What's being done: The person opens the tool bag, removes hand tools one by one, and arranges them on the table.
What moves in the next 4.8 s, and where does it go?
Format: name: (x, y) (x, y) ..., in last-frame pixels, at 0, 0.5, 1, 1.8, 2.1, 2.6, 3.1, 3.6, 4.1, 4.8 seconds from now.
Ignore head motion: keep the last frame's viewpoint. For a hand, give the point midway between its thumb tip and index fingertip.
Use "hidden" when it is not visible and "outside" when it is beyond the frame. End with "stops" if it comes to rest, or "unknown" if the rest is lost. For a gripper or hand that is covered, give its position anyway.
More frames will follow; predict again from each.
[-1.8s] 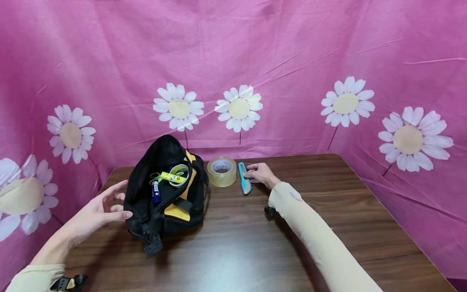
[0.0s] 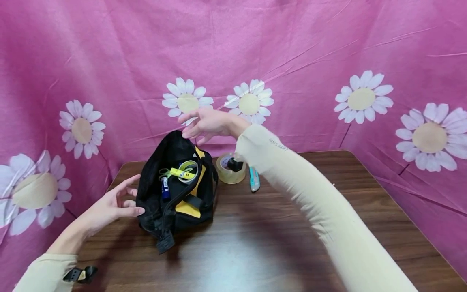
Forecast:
right hand: (183, 130) (164, 170) (179, 185) (183, 184) (183, 186) (180, 182) (186, 171) (189, 173) (186, 183) (186, 179)

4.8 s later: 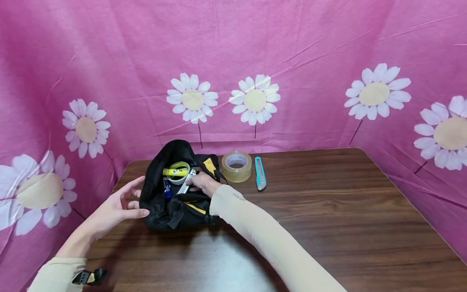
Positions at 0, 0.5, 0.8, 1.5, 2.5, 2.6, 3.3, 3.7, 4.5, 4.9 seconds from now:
white and black utility knife: (187, 182) (182, 183) (180, 184) (177, 180) (213, 149) (223, 146) (270, 154) (277, 165) (276, 171) (277, 173)
left hand: (147, 195) (148, 195) (148, 195) (149, 194) (152, 199) stops
right hand: (191, 178) (186, 176) (182, 174) (173, 169) (211, 124) (221, 122) (268, 134) (279, 146) (277, 156) (278, 160)

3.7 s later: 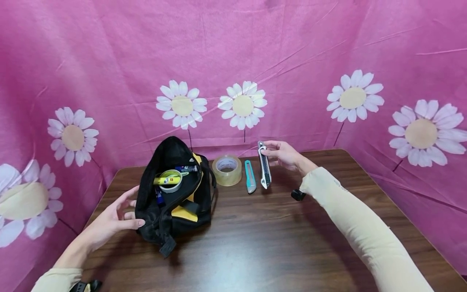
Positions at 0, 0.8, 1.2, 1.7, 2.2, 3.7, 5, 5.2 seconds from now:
right hand: (266, 148) (266, 158) (267, 163) (265, 162) (267, 159) (185, 130) (159, 190) (159, 196)

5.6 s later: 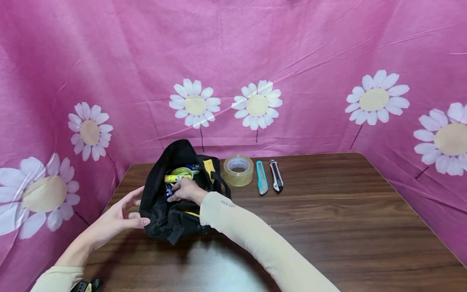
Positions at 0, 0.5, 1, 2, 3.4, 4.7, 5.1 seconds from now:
blue and white glue stick: (169, 191) (170, 190) (169, 188) (170, 179) (242, 144) (287, 170) (287, 170)
right hand: (171, 197) (173, 196) (177, 197) (169, 185) (246, 145) (292, 171) (291, 172)

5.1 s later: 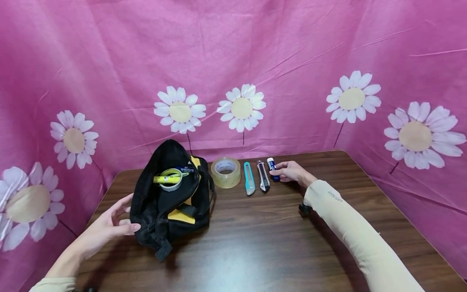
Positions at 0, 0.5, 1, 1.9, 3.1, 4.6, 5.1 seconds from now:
right hand: (278, 171) (277, 170) (279, 167) (280, 168) (277, 152) (159, 160) (166, 165)

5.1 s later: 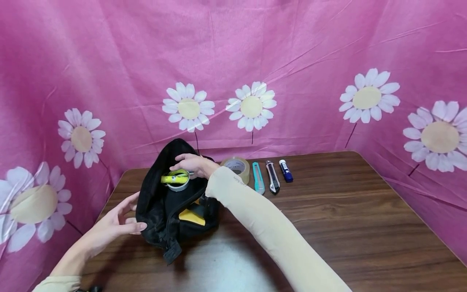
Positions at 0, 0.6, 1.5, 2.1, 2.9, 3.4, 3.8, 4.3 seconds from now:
white tape roll with yellow core: (177, 179) (177, 179) (173, 184) (173, 182) (175, 167) (170, 163) (176, 159) (211, 153)
right hand: (174, 165) (182, 172) (182, 180) (181, 180) (180, 166) (179, 160) (186, 153) (223, 145)

